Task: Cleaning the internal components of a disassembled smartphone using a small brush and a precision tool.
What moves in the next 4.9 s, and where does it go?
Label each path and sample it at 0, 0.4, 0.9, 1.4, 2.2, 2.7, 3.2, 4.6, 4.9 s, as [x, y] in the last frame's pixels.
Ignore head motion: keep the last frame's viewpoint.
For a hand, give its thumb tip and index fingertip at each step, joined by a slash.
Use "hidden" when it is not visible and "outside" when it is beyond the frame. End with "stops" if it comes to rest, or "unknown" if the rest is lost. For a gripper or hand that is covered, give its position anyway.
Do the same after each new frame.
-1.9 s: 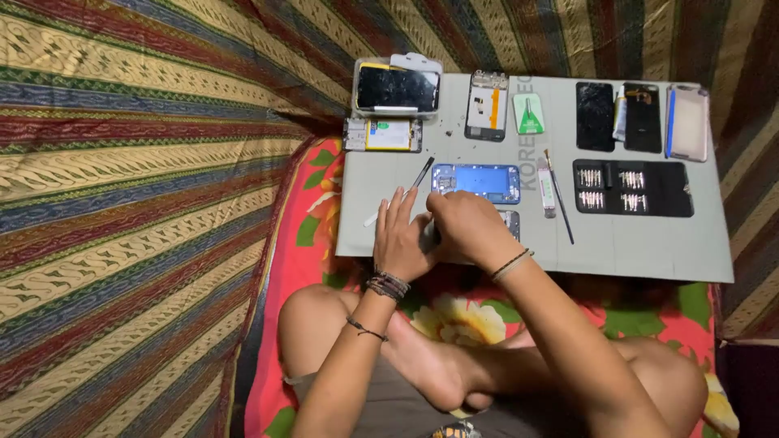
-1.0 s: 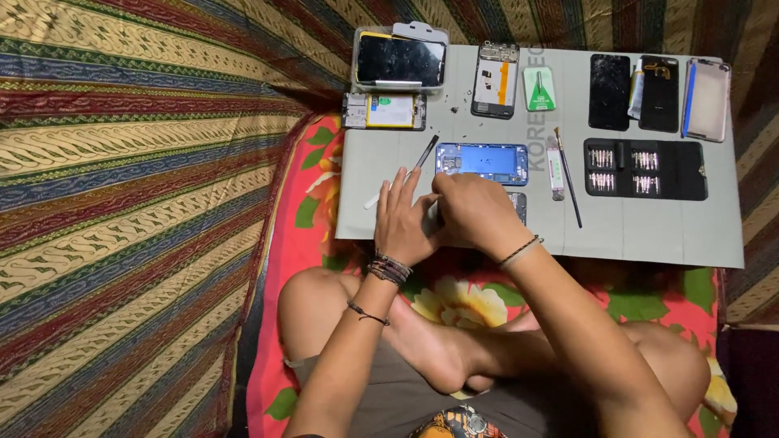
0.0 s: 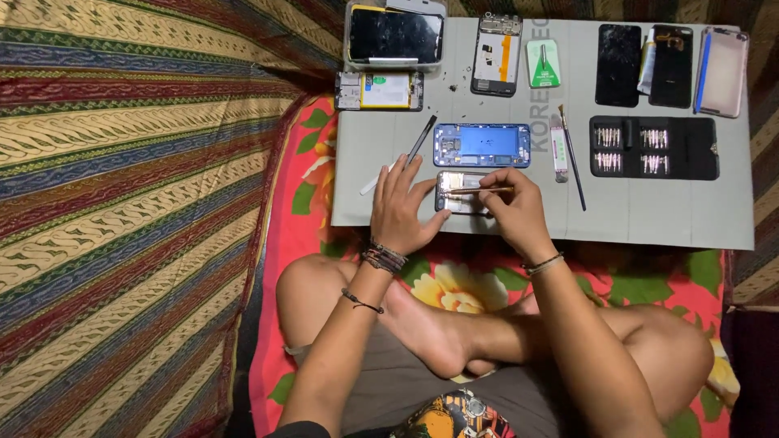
copper precision screwdriver: [477, 191] [471, 192] [471, 195] [461, 193] [435, 186] [466, 189] [471, 190] stops
left hand: [452, 210]/[435, 183] [447, 208]/[435, 187] [447, 210]/[434, 188] [445, 209]/[434, 188] [435, 209]/[431, 191] [446, 209]/[434, 187] stops
right hand: [485, 192]/[484, 182] [476, 195]/[473, 185] [479, 196]/[475, 189] [468, 196]/[468, 192] [445, 196]/[437, 180] [476, 189]/[475, 179] [477, 191]/[475, 181] stops

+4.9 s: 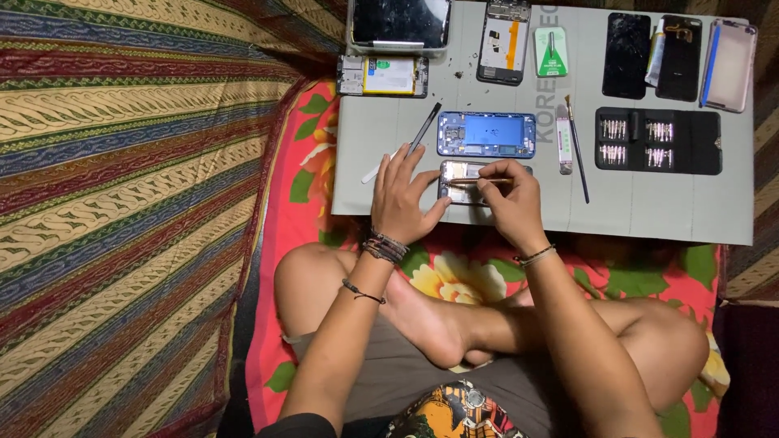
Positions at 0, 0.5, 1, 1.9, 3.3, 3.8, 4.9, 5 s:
copper precision screwdriver: [477, 180] [477, 180] [473, 181] [474, 179] [446, 172] [474, 167] [544, 157] [545, 157]
silver metal tweezers: [370, 174] [370, 174] [370, 174] [370, 174] [370, 174] [370, 174] [389, 164] [391, 162]
left hand: [451, 197]/[438, 175] [450, 199]/[437, 176] [450, 198]/[438, 175] [450, 198]/[438, 175] [443, 199]/[436, 177] [449, 199]/[437, 176] [378, 172]/[377, 166] [379, 173]/[377, 169]
right hand: [483, 182]/[482, 173] [485, 181]/[484, 170] [479, 181]/[477, 169] [477, 180]/[474, 170] [458, 175]/[448, 165] [485, 165]/[479, 154] [540, 177]/[535, 168] [538, 177]/[536, 168]

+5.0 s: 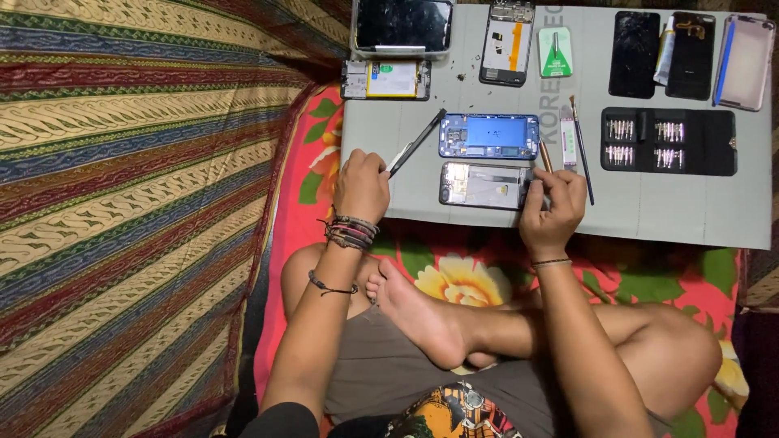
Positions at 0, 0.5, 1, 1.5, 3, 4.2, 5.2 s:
silver metal tweezers: [392, 164] [395, 161] [389, 165] [378, 161] [424, 196] [419, 192] [419, 192]
left hand: [382, 175]/[380, 171] [384, 180]/[378, 178] [377, 182]/[369, 184] [373, 182]/[371, 178] [412, 199]/[412, 196] [405, 196]/[409, 192] [407, 195]/[410, 191]

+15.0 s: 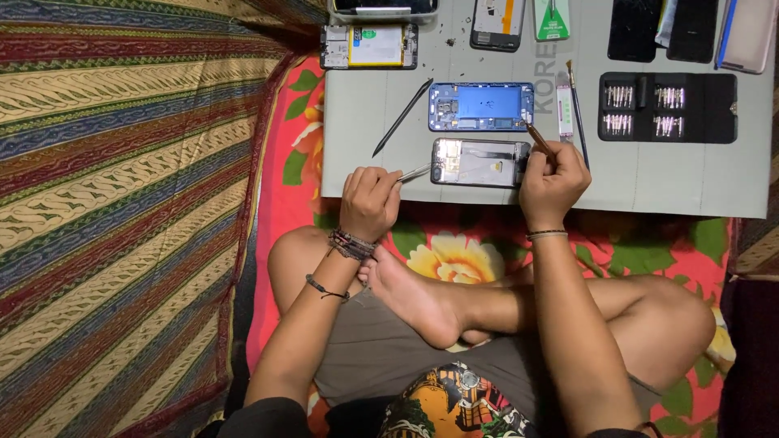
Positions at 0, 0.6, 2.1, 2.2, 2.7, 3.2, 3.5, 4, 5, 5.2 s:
copper precision screwdriver: [539, 140] [539, 139] [539, 140] [539, 140] [540, 141] [540, 141] [537, 137] [546, 125] [462, 171] [462, 169]
right hand: [544, 152]/[537, 152] [543, 153]/[536, 152] [543, 153]/[535, 152] [543, 154]/[535, 152] [543, 153]/[536, 153] [545, 152]/[536, 153] [542, 149]/[535, 149] [540, 137]/[547, 126] [472, 177]/[471, 169] [473, 177]/[472, 168]

